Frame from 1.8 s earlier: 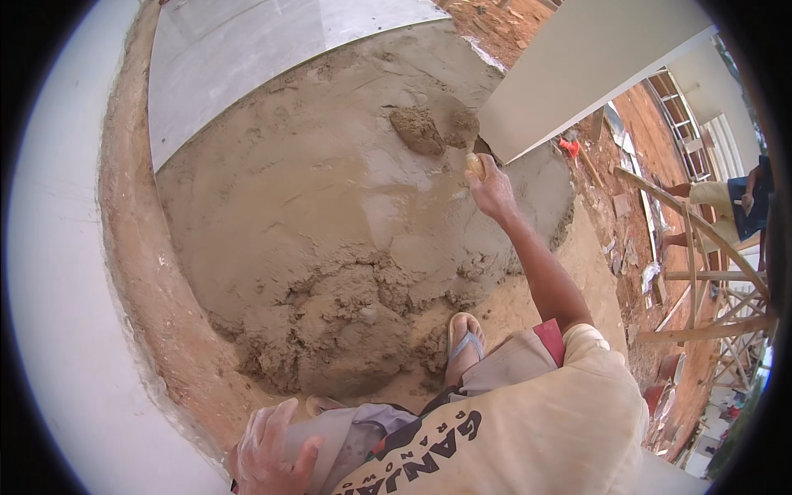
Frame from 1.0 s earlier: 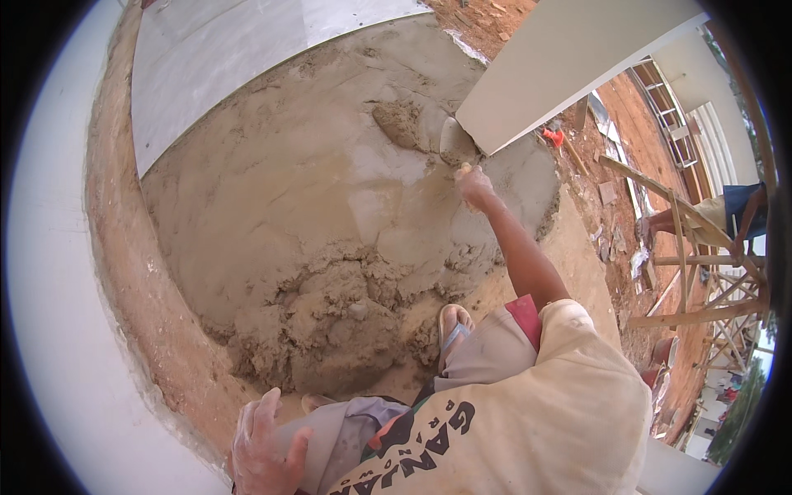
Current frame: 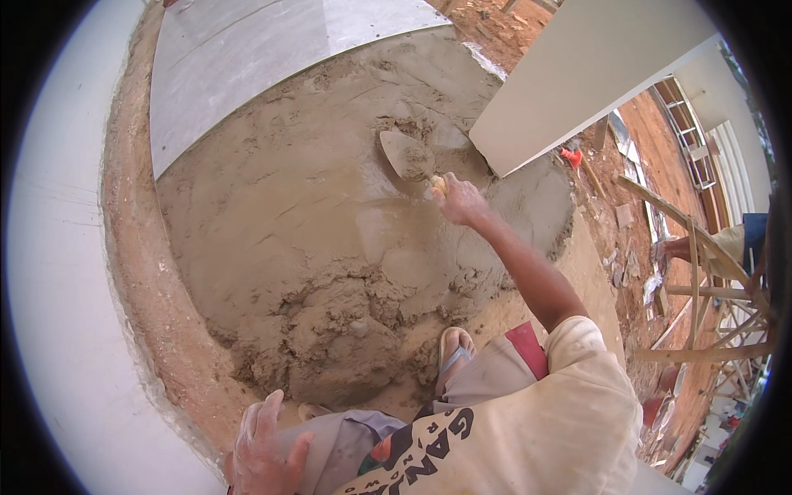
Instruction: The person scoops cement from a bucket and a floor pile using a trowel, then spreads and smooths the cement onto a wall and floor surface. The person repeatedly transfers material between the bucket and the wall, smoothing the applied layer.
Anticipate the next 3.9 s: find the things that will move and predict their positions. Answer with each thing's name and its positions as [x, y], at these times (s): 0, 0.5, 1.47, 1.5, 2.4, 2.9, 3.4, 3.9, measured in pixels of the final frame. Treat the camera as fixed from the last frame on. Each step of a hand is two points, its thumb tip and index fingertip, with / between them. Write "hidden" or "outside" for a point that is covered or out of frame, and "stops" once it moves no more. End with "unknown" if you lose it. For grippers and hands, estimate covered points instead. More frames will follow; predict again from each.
pointed steel trowel with wooden handle: [418, 168] [429, 139] [448, 146] [447, 149] [449, 149] [432, 125] [388, 136] [418, 147]
left hand: [308, 436]/[280, 390] [295, 401]/[272, 355] [228, 146]/[215, 131] [228, 142]/[214, 128] [247, 97]/[236, 83] [247, 96]/[234, 84] unknown
right hand: [435, 189]/[449, 185] [441, 157]/[453, 152] [453, 164]/[464, 174] [453, 166]/[462, 178] [460, 137]/[452, 145] [432, 127]/[428, 144] [391, 132]/[382, 142] [429, 139]/[420, 144]

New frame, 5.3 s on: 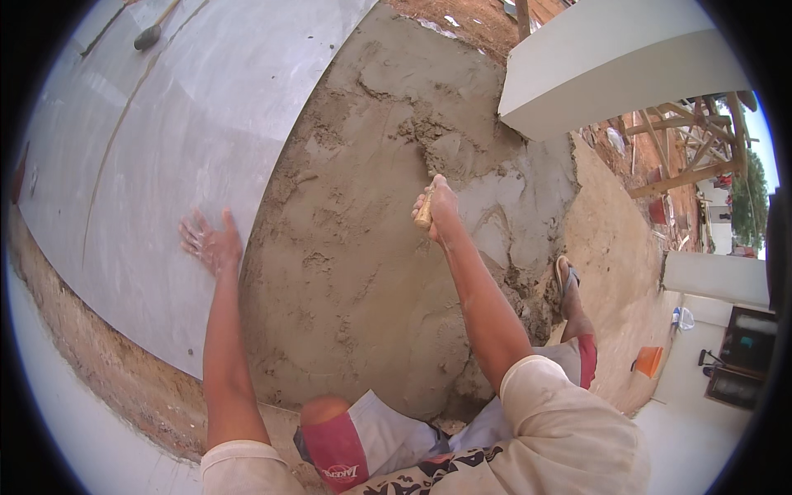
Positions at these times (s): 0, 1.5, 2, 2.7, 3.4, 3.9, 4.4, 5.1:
pointed steel trowel with wooden handle: [433, 177] [368, 137] [408, 121] [343, 101] [401, 118] [422, 158] [507, 286] [516, 389]
right hand: [438, 176]/[427, 189] [389, 154]/[406, 147] [408, 133]/[411, 148] [342, 117]/[343, 128] [408, 134]/[425, 134] [422, 166]/[423, 183] [502, 299]/[512, 292] [517, 394]/[528, 390]

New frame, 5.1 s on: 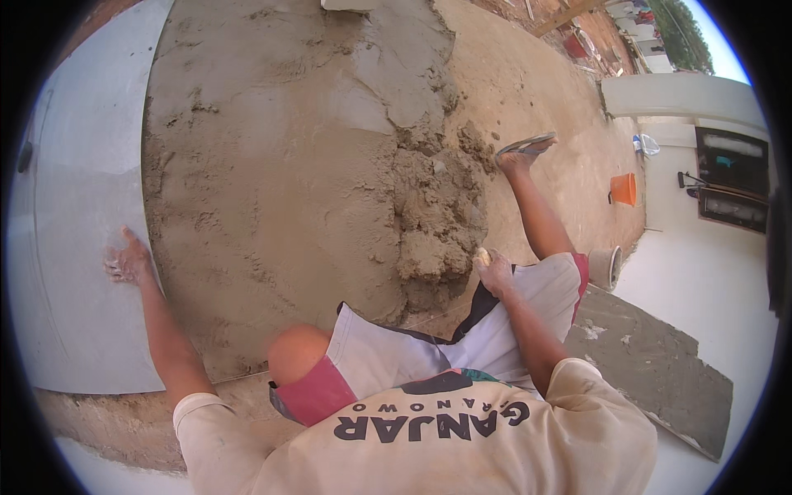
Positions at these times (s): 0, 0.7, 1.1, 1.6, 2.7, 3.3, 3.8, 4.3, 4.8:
pointed steel trowel with wooden handle: [476, 254] [444, 181] [311, 44] outside [202, 30] outside [193, 48] [183, 48] [203, 59]
left hand: [124, 228]/[104, 249] [122, 207]/[103, 235] [122, 209]/[104, 238] [125, 207]/[105, 234] [122, 210]/[103, 237] [126, 206]/[106, 231] [122, 209]/[102, 236] [122, 210]/[102, 236] unknown
right hand: [479, 259]/[491, 250] [455, 197]/[453, 200] [324, 63]/[321, 64] [244, 15]/[259, 3] [208, 29]/[219, 37] [254, 1]/[262, 7] [199, 46]/[217, 49] [189, 45]/[202, 51] [209, 57]/[223, 48]

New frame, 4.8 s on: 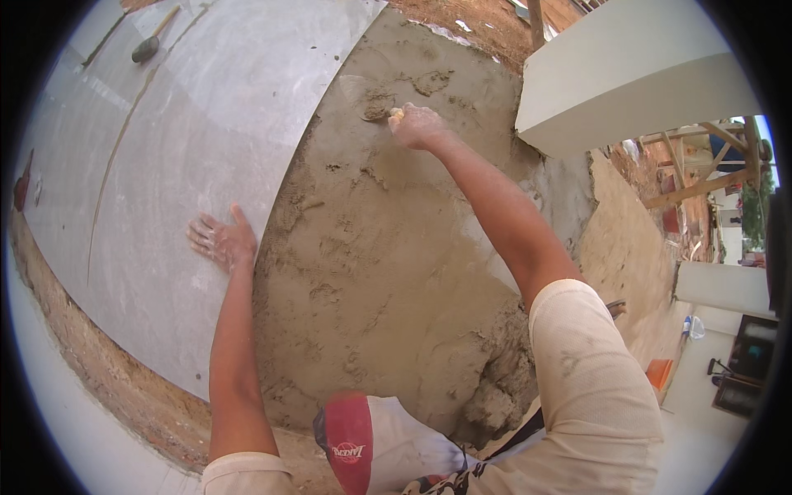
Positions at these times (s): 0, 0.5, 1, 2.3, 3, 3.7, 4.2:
pointed steel trowel with wooden handle: [386, 115] [463, 99] [479, 197] [516, 434] [524, 220] [433, 46] [395, 42]
right hand: [395, 119]/[409, 116] [467, 109]/[475, 113] [492, 218]/[495, 224] [522, 445]/[521, 450] [534, 253]/[526, 251] [432, 58]/[439, 63] [393, 46]/[392, 60]

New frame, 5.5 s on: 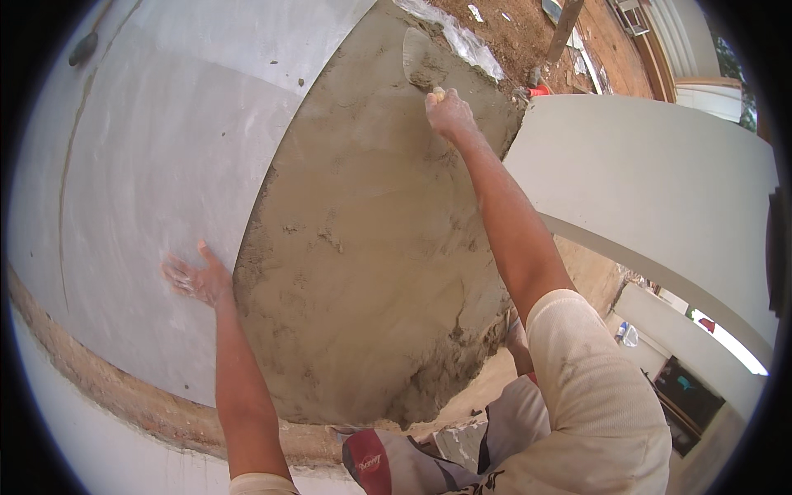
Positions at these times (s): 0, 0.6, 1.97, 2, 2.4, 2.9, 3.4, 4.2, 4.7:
pointed steel trowel with wooden handle: [428, 79] [387, 48] [385, 50] [382, 52] [439, 81] [493, 118] [462, 127] [494, 126] [502, 125]
right hand: [431, 96]/[449, 99] [381, 51]/[378, 63] [379, 62]/[384, 73] [374, 66]/[381, 76] [441, 96]/[456, 99] [483, 129]/[484, 137] [463, 136]/[455, 145] [493, 128]/[487, 123] [497, 124]/[493, 123]

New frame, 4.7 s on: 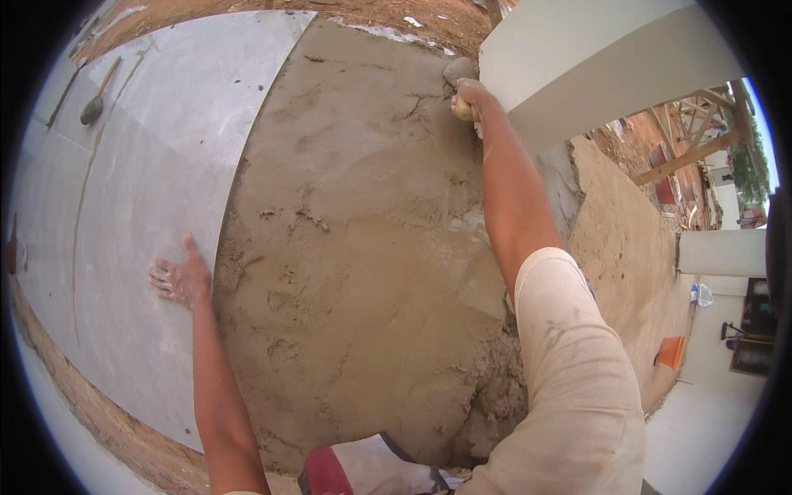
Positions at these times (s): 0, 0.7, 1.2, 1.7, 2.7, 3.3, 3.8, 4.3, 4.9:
pointed steel trowel with wooden handle: [460, 82] [477, 125] [486, 257] [560, 381] [547, 383] [552, 399] [464, 426] [330, 362] [300, 318]
right hand: [454, 82]/[452, 85] [468, 134]/[469, 137] [498, 269]/[496, 276] [561, 399]/[567, 384] [548, 392]/[550, 388] [552, 407]/[549, 409] [481, 443]/[480, 436] [353, 390]/[356, 362] [344, 332]/[347, 306]

